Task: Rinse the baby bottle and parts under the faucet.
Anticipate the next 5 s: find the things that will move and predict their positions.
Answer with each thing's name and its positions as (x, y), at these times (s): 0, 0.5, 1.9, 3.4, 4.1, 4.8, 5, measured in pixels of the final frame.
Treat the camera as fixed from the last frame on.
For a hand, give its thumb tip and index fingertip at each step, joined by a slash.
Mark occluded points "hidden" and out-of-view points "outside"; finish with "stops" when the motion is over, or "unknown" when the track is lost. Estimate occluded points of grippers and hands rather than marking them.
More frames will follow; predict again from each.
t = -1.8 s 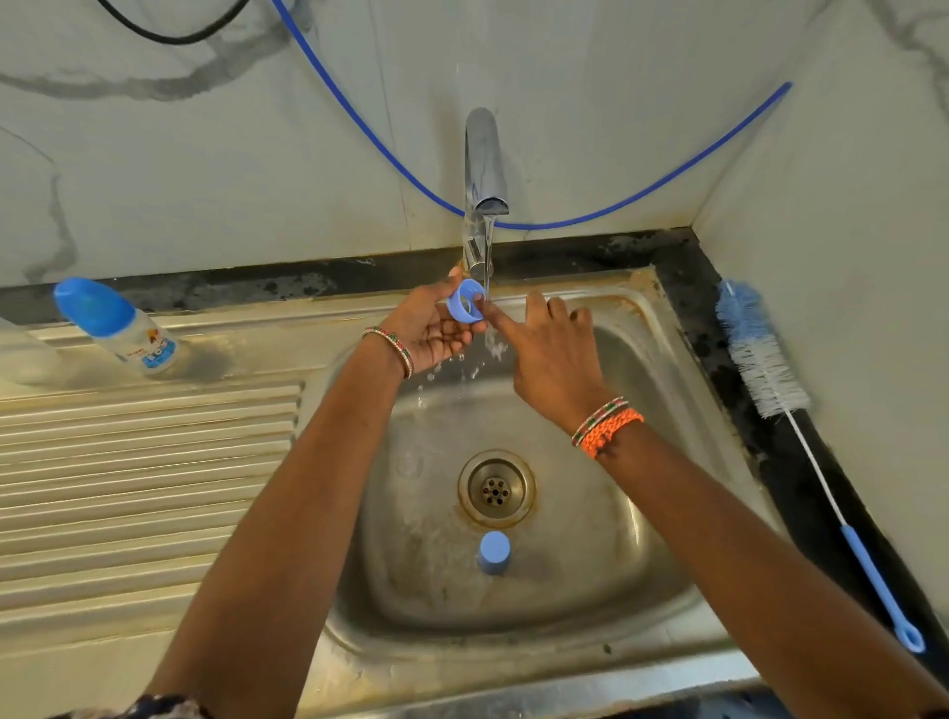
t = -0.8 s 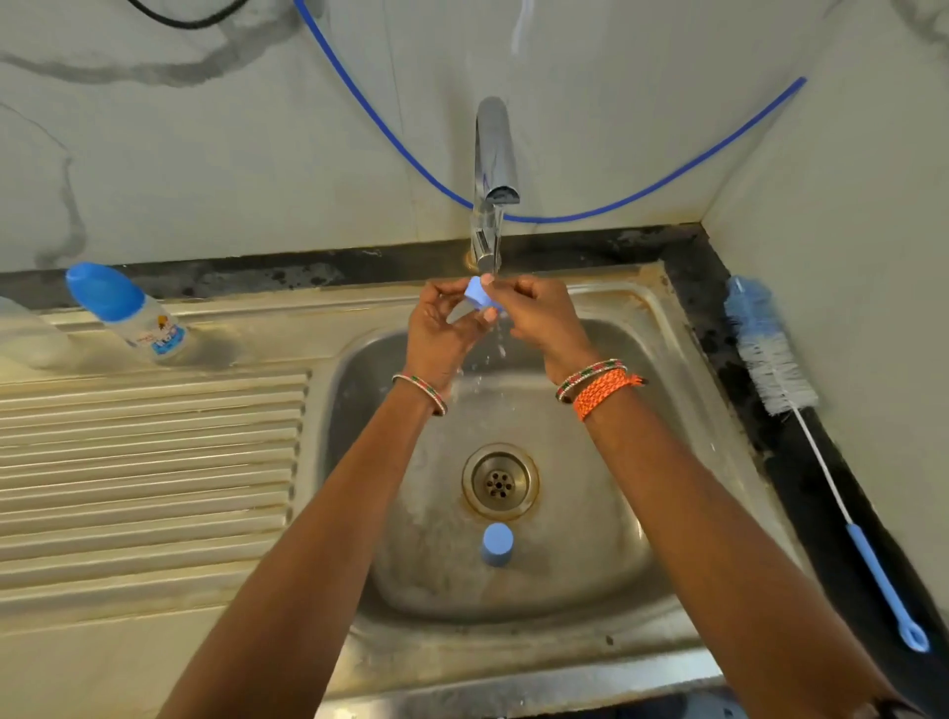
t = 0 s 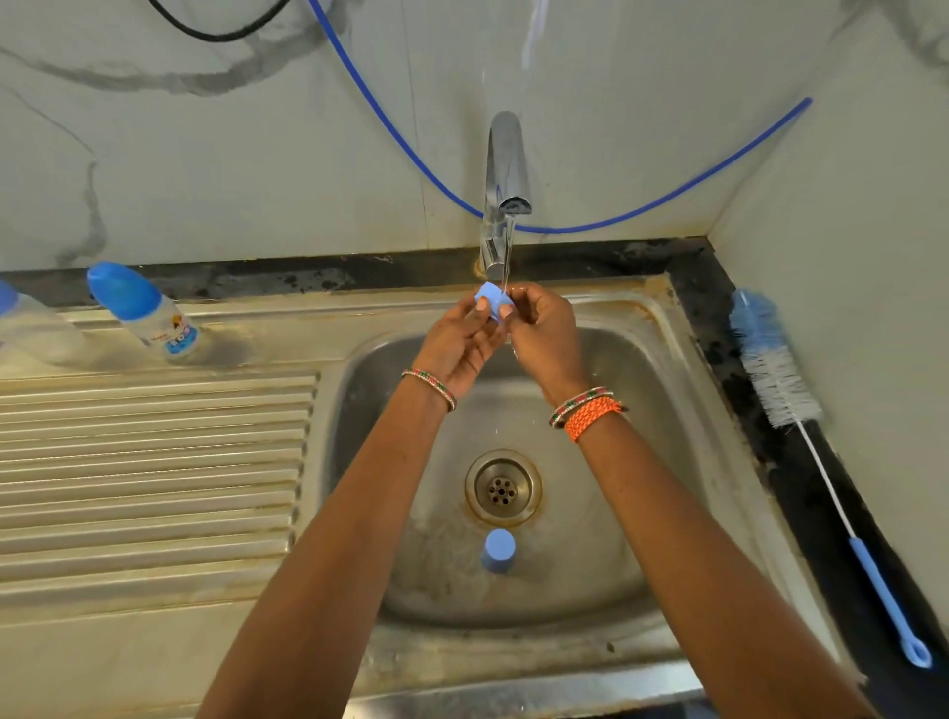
periwinkle bottle screw ring: (494, 301) (510, 309) (246, 476) outside outside hidden hidden
clear silicone nipple: hidden hidden hidden hidden (438, 440) (468, 384) (478, 364)
left hand: (485, 305)/(497, 295) (496, 281)/(506, 292) (161, 522)/(181, 486) outside/(41, 568) (411, 413)/(423, 402) (492, 338)/(489, 319) (492, 314)/(498, 307)
right hand: (500, 306)/(496, 299) (523, 277)/(494, 293) (206, 521)/(210, 470) (172, 564)/(127, 550) (438, 447)/(428, 440) (488, 315)/(497, 326) (488, 288)/(485, 315)

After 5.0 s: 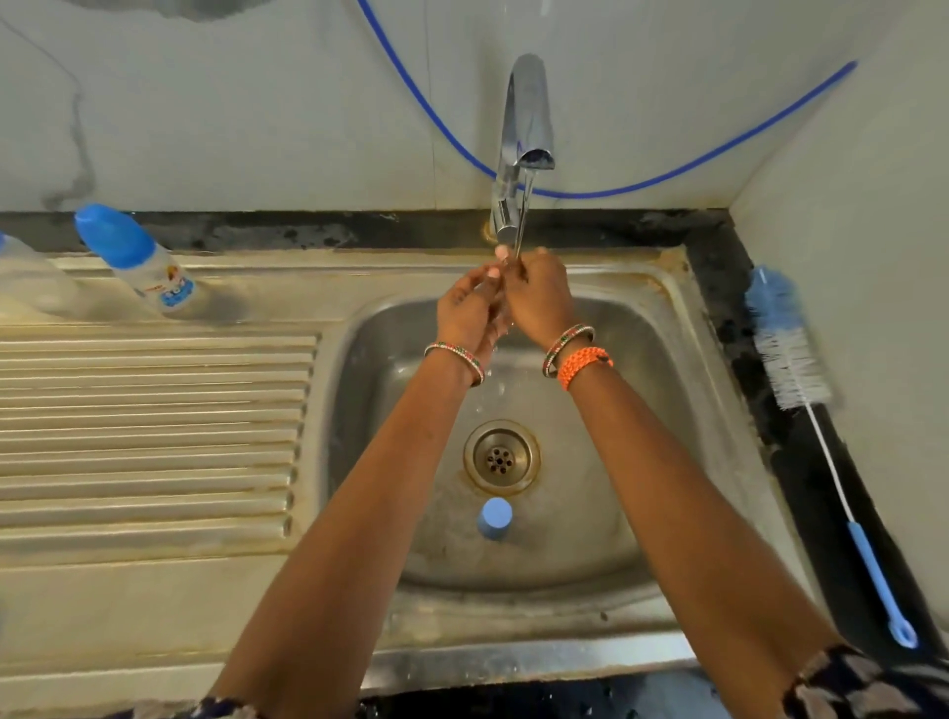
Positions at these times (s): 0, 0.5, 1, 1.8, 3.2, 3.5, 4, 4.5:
clear silicone nipple: (484, 331) (520, 270) (509, 273) (506, 263) (505, 287) (487, 311) (505, 286) (506, 290)
left hand: (502, 280)/(509, 273) (515, 281)/(519, 266) (492, 264)/(496, 278) (491, 255)/(497, 255) (498, 284)/(511, 274) (486, 289)/(489, 317) (505, 297)/(507, 278) (493, 287)/(514, 298)
right hand: (499, 252)/(494, 280) (519, 262)/(504, 283) (499, 269)/(488, 286) (504, 242)/(489, 249) (504, 302)/(499, 276) (495, 339)/(492, 324) (499, 291)/(496, 278) (490, 308)/(510, 268)

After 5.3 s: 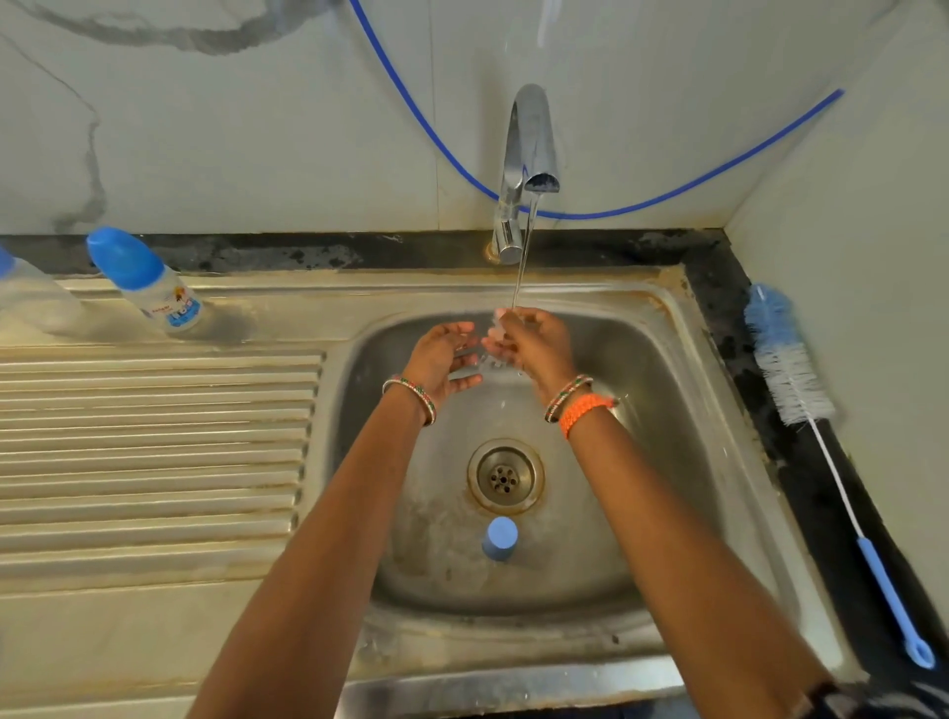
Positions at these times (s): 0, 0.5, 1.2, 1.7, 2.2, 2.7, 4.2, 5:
clear silicone nipple: (500, 328) (511, 307) (431, 415) (52, 639) (41, 637) stops
periwinkle flat-topped bottle cap: (501, 537) (501, 537) (501, 537) (501, 537) (501, 537) (489, 543) (501, 279) (478, 285)
left hand: (466, 337)/(476, 328) (445, 344)/(460, 334) (305, 426)/(309, 415) outside outside (414, 465)/(430, 447) (512, 273)/(517, 266) (489, 314)/(492, 321)
right hand: (497, 314)/(497, 319) (493, 327)/(513, 295) (411, 423)/(436, 405) outside/(12, 632) (12, 624)/(31, 553) (488, 561)/(479, 511) (527, 298)/(506, 255) (498, 288)/(495, 257)

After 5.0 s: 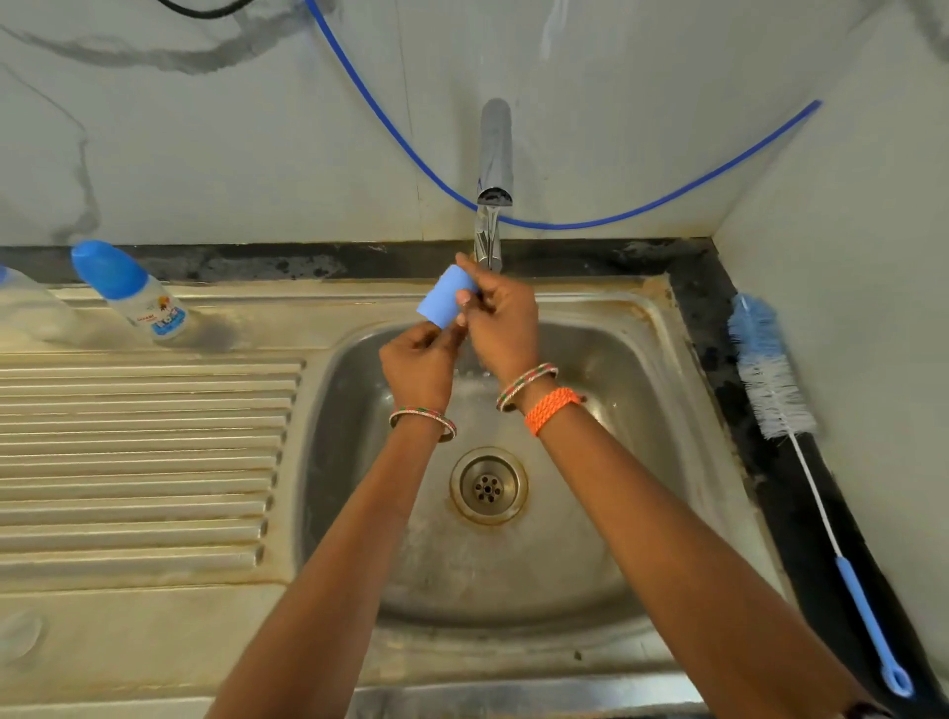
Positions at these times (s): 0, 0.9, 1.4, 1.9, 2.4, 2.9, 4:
periwinkle flat-topped bottle cap: (448, 297) (481, 309) (477, 352) (478, 335) (489, 318) (478, 338) (443, 386)
left hand: (460, 325)/(462, 332) (464, 328)/(472, 257) (409, 369)/(409, 310) (417, 361)/(423, 340) (445, 332)/(464, 319) (422, 381)/(441, 364) (446, 423)/(432, 387)
right hand: (468, 299)/(466, 269) (467, 334)/(470, 286) (456, 352)/(469, 351) (465, 332)/(467, 347) (495, 309)/(466, 323) (451, 355)/(470, 330) (462, 367)/(438, 382)

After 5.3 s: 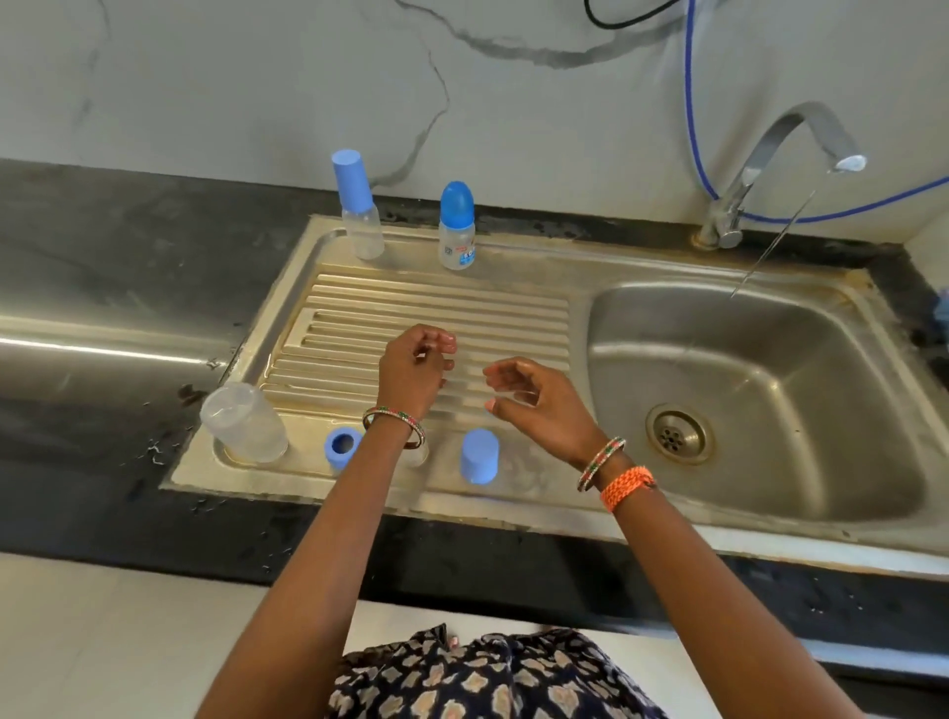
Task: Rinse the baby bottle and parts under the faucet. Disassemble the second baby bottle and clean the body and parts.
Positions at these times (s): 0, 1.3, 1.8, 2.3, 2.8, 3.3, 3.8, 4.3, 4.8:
small printed baby bottle body: (457, 248) (457, 248) (457, 248) (461, 249) (608, 323) (683, 343) (647, 368) (633, 386) (680, 354)
deep blue domed bottle cap: (457, 202) (457, 202) (457, 202) (465, 197) (688, 289) (790, 340) (792, 353) (696, 489) (737, 485)
sky-blue collar with nipple: (457, 222) (457, 222) (457, 222) (542, 259) (648, 304) (732, 341) (687, 342) (672, 365) (728, 342)
left hand: (427, 354)/(450, 342) (675, 280)/(690, 270) (541, 237)/(553, 226) (456, 260)/(438, 245) (635, 293)/(621, 302) (734, 310)/(695, 324) (656, 348)/(677, 358) (639, 357)/(655, 371) (699, 335)/(688, 334)
right hand: (487, 402)/(485, 373) (734, 204)/(732, 237) (590, 221)/(591, 227) (453, 217)/(457, 192) (662, 280)/(667, 281) (758, 318)/(736, 330) (753, 364)/(757, 338) (699, 508)/(678, 482) (741, 312)/(714, 356)

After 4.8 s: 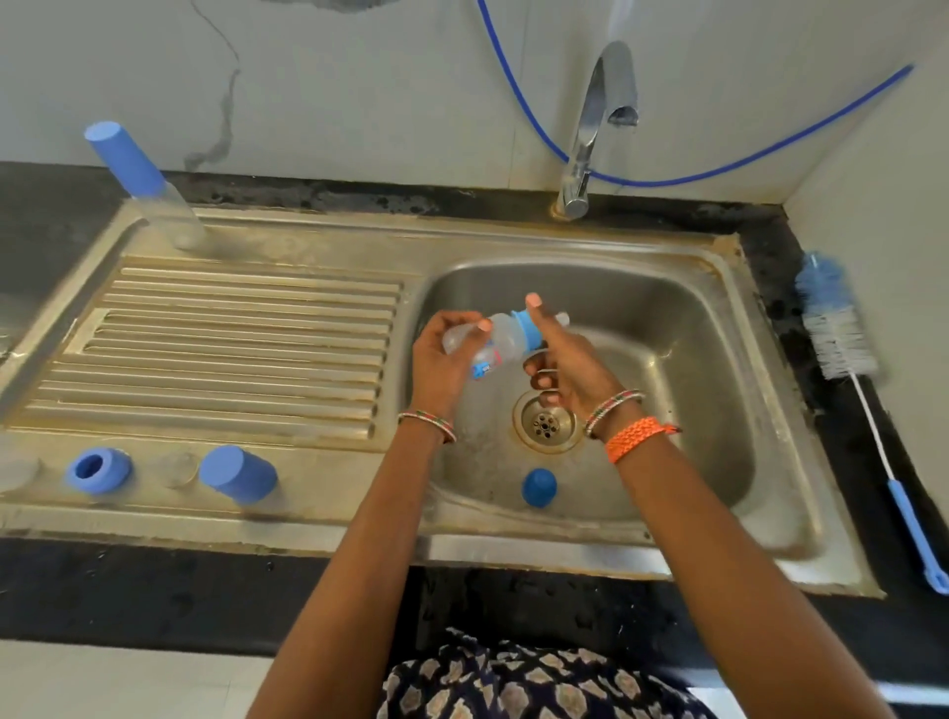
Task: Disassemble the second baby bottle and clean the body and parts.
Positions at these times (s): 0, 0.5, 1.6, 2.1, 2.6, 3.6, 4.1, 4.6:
small printed baby bottle body: (485, 344) (500, 333) (512, 361) (493, 353) (487, 371) (455, 451) stops
sky-blue collar with nipple: (529, 329) (542, 318) (547, 325) (558, 304) (552, 385) (490, 449) (478, 303) (488, 297)
left hand: (492, 324)/(478, 323) (491, 299)/(492, 321) (529, 309)/(536, 338) (495, 334)/(543, 363) (492, 379)/(486, 351) (425, 354)/(435, 344) (482, 288)/(500, 285) (491, 310)/(499, 276)
right hand: (523, 297)/(514, 346) (535, 286)/(534, 318) (528, 288)/(555, 338) (556, 273)/(537, 284) (506, 352)/(510, 348) (444, 426)/(455, 416) (483, 235)/(466, 246) (500, 300)/(504, 286)

